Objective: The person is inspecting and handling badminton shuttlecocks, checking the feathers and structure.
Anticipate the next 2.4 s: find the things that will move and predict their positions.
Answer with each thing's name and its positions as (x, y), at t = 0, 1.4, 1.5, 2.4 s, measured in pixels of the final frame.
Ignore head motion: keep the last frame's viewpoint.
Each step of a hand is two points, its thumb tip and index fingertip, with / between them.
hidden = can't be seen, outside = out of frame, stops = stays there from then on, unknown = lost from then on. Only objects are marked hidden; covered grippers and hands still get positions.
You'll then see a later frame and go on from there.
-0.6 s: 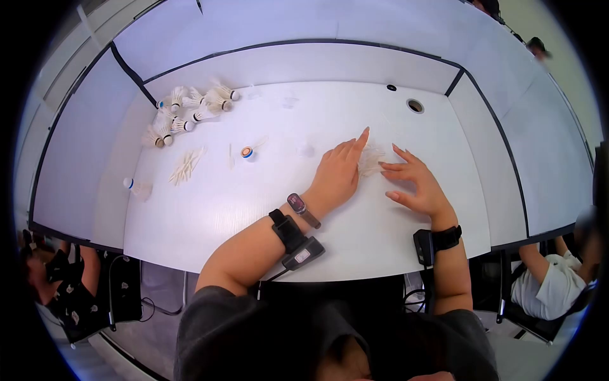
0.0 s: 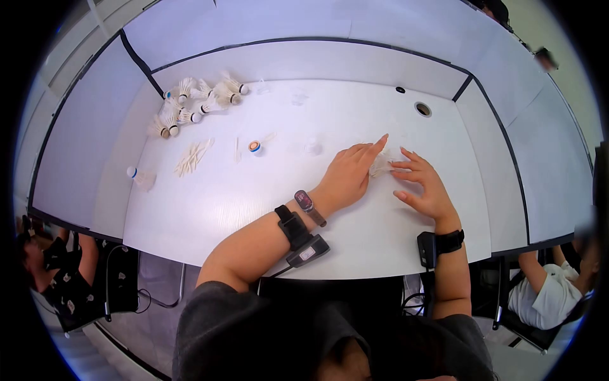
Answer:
right hand: (395, 196)/(395, 176) (404, 175)/(401, 168) (407, 175)/(401, 167) (416, 175)/(413, 167)

